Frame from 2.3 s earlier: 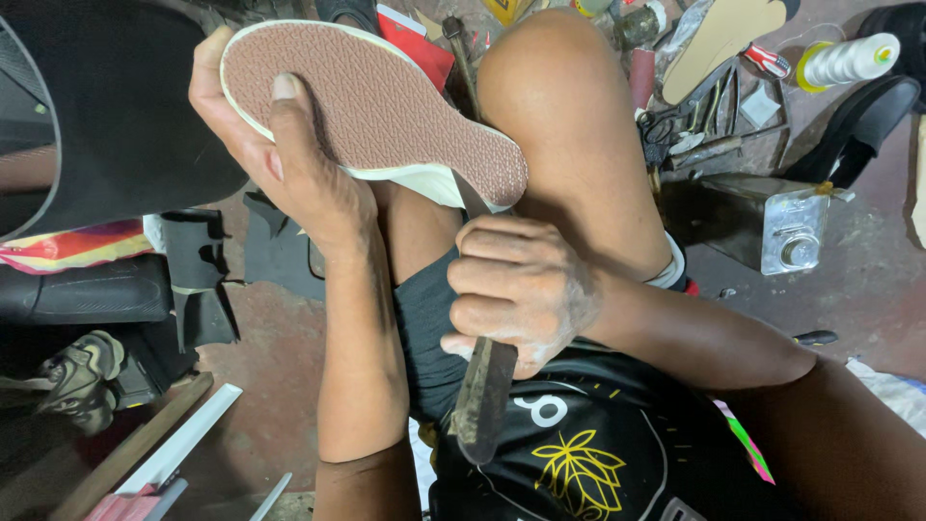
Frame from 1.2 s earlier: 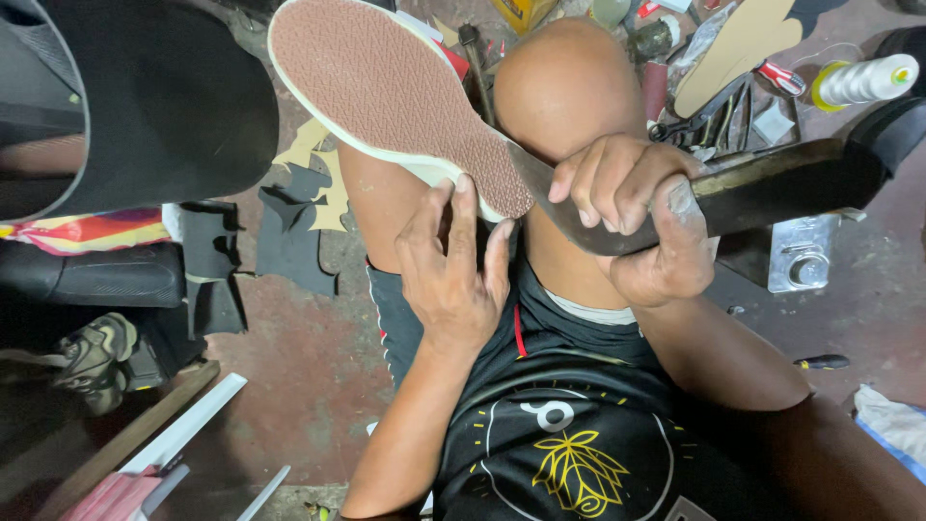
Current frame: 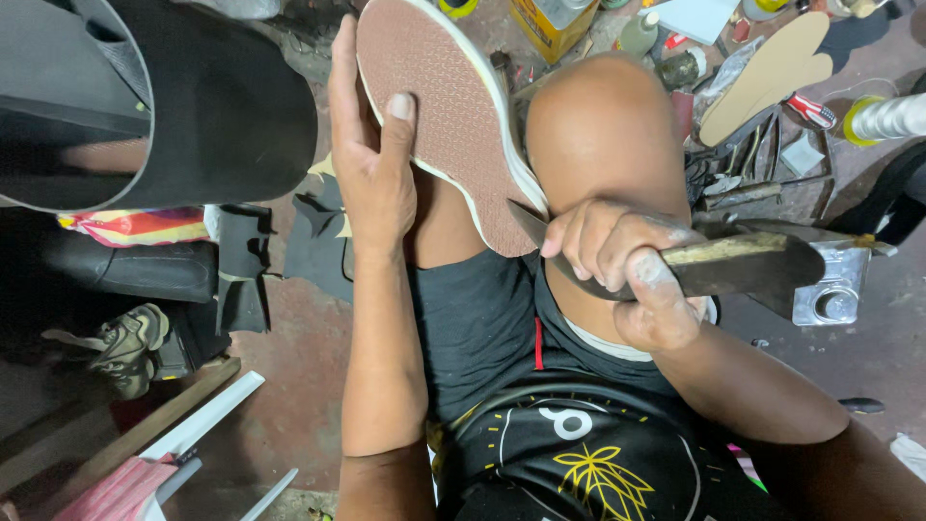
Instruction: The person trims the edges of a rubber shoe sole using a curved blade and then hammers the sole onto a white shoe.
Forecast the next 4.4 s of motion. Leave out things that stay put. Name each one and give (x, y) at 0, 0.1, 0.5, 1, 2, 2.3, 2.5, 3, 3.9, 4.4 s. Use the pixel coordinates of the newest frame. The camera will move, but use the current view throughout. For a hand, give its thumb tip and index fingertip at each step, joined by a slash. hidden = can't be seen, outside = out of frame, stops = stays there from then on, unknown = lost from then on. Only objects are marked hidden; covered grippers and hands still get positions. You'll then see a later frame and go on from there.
white sneaker with brown rubber sole: (449, 123) (449, 122) (468, 123) (476, 124) (468, 151) (475, 151) (479, 150) (480, 139) (491, 140) (488, 131)
long curved cobbler's blade: (673, 268) (673, 269) (669, 272) (683, 245) (636, 278) (622, 276) (613, 273) (569, 283) (567, 241) (547, 261)
left hand: (406, 96)/(351, 35) (408, 100)/(351, 34) (421, 26)/outside (483, 173)/(429, 145) (436, 78)/(418, 11) (448, 74)/(422, 3) (452, 71)/(425, 4) (447, 57)/outside (443, 53)/(420, 19) (442, 48)/(405, 4)
right hand: (642, 265)/(619, 288) (639, 268)/(617, 291) (651, 265)/(617, 285) (676, 236)/(632, 261) (641, 294)/(588, 300) (624, 289)/(582, 287) (605, 289)/(578, 287) (516, 309)/(553, 299) (517, 248)/(550, 269) (486, 285)/(538, 281)

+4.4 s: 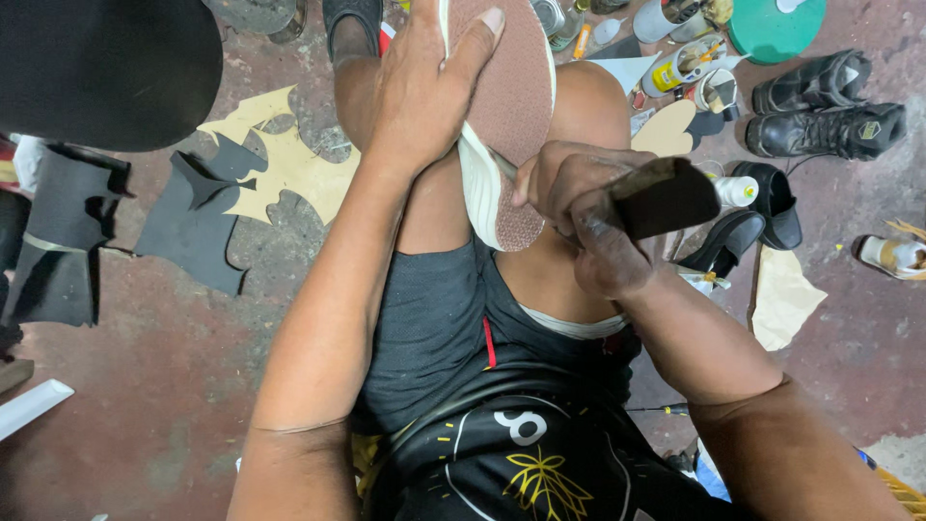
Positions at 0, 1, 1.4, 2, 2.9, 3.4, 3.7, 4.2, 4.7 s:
long curved cobbler's blade: (615, 203) (613, 174) (624, 170) (609, 176) (708, 168) (675, 216) (661, 234) (672, 225) (671, 223)
left hand: (487, 25)/outside (487, 24)/outside (484, 17)/outside (489, 22)/outside (487, 145)/(459, 166) (478, 149)/(466, 154) (469, 161)/(460, 172) (462, 169)/(449, 173) (481, 176)/(494, 150)
right hand: (576, 210)/(578, 233) (599, 176)/(573, 212) (605, 169)/(586, 219) (595, 179)/(569, 212) (741, 149)/(660, 198) (677, 209)/(619, 233) (649, 229)/(607, 243) (668, 220)/(613, 236) (668, 212)/(615, 237)

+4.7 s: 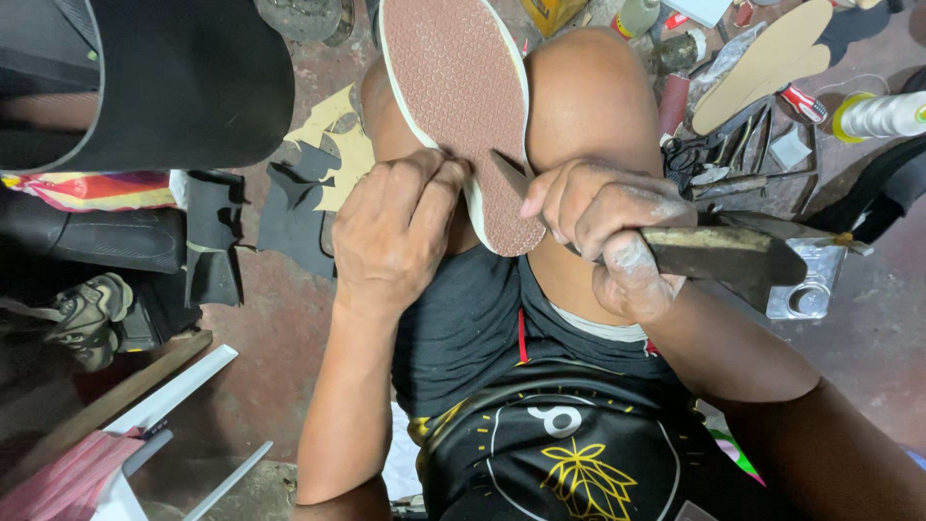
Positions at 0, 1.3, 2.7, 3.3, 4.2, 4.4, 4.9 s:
white sneaker with brown rubber sole: (466, 116) (474, 109) (475, 105) (454, 108) (430, 170) (430, 170) (460, 176)
long curved cobbler's blade: (648, 246) (779, 210) (647, 244) (763, 248) (680, 259) (682, 264) (710, 244)
left hand: (452, 186)/(453, 161) (473, 184)/(456, 180) (445, 3)/outside (447, 105)/outside (267, 154)/(277, 176) (409, 48)/(399, 26) (538, 146)/(555, 77)
right hand: (623, 245)/(592, 256) (813, 200)/(694, 225) (641, 251)/(596, 267) (855, 248)/(706, 265) (715, 270)/(612, 277) (704, 272)/(613, 279) (726, 252)/(629, 273)

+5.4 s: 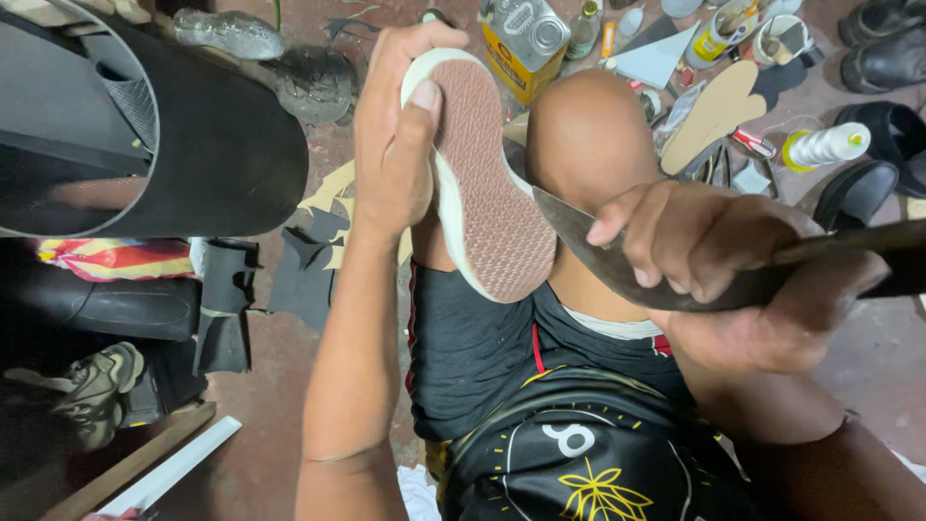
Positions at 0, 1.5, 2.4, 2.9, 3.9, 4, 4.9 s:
white sneaker with brown rubber sole: (482, 177) (491, 192) (482, 208) (494, 209) stops
long curved cobbler's blade: (738, 272) (689, 274) (609, 301) (614, 277) (601, 246) (603, 246) (597, 264)
left hand: (429, 101)/(452, 55) (379, 105)/(451, 87) (398, 96)/(461, 93) (407, 93)/(466, 92) (401, 96)/(460, 94) stops
right hand: (893, 283)/(716, 305) (719, 274)/(630, 293) (603, 320)/(563, 301) (599, 293)/(571, 285) (571, 235)/(571, 288) (573, 238)/(573, 290) (566, 255)/(564, 297)

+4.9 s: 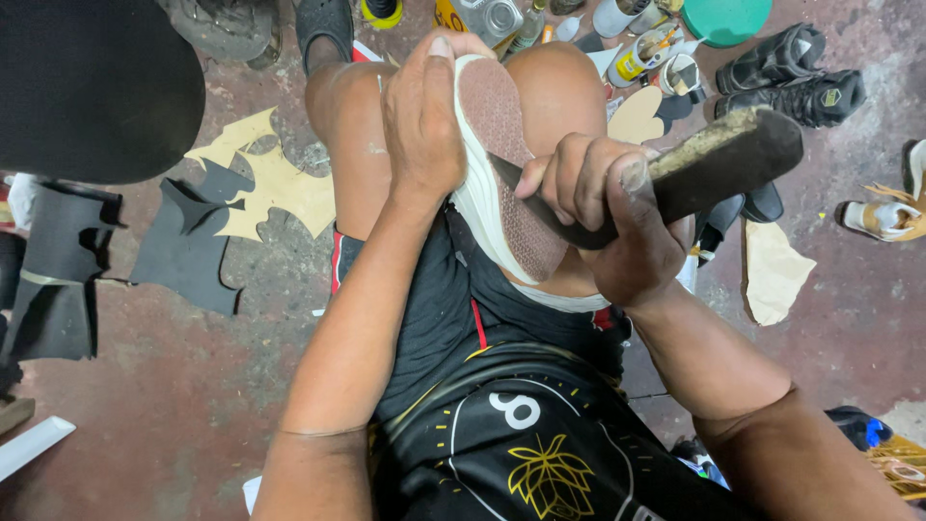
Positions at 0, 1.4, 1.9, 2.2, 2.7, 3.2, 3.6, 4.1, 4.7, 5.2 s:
white sneaker with brown rubber sole: (502, 171) (502, 160) (502, 155) stops
long curved cobbler's blade: (651, 188) (655, 202) (653, 199) (658, 198) (659, 228) (669, 200) (664, 218) (667, 211) (665, 225) (671, 214)
left hand: (433, 42)/(482, 57) (433, 39)/(474, 50) (431, 41)/(475, 52) (431, 46)/(474, 50) (430, 44)/(473, 46) (438, 48)/(472, 52) (435, 46)/(471, 53) (431, 51)/(467, 50) (448, 55)/(469, 48) (441, 52)/(469, 45)
right hand: (642, 166)/(597, 234) (645, 178)/(597, 234) (639, 175)/(599, 239) (643, 170)/(605, 240) (642, 216)/(597, 243) (648, 172)/(611, 237) (642, 200)/(599, 243) (650, 184)/(606, 246) (648, 208)/(598, 243) (652, 196)/(611, 252)

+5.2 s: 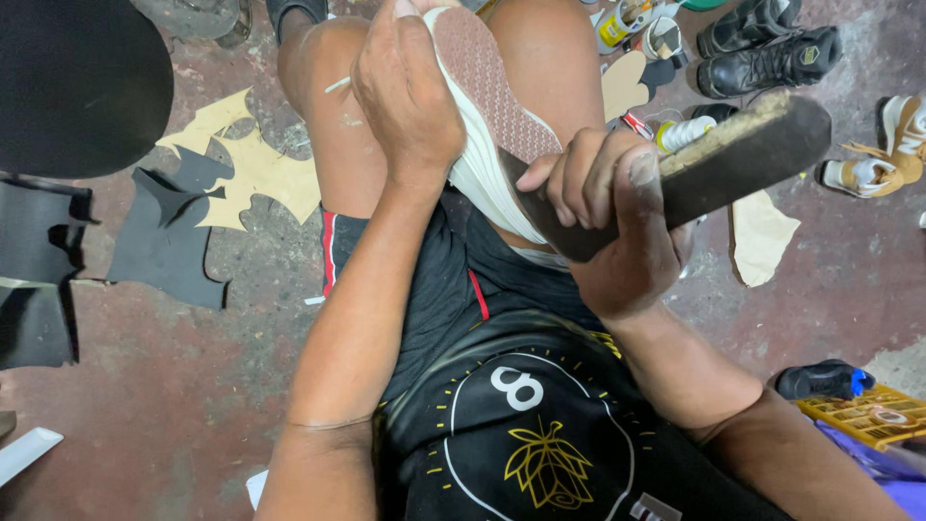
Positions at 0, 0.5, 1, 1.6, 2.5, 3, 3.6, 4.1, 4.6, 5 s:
long curved cobbler's blade: (663, 181) (668, 206) (669, 196) (648, 206) (631, 194) (637, 164) (634, 167) (629, 152) (704, 156) (692, 203)
left hand: (410, 19)/(440, 11) (410, 22)/(437, 13) (397, 14)/(443, 16) (394, 13)/(441, 13) (390, 16)/(441, 14) (389, 15)/(441, 17) (389, 20)/(441, 22) (388, 15)/(426, 15) (481, 134)/(463, 136) (491, 140)/(468, 139)
right hand: (642, 163)/(601, 225) (651, 185)/(601, 234) (675, 169)/(602, 219) (590, 195)/(583, 224) (570, 181)/(576, 214) (601, 144)/(587, 204) (605, 147)/(586, 205) (607, 130)/(582, 203) (741, 120)/(658, 189) (694, 186)/(638, 225)

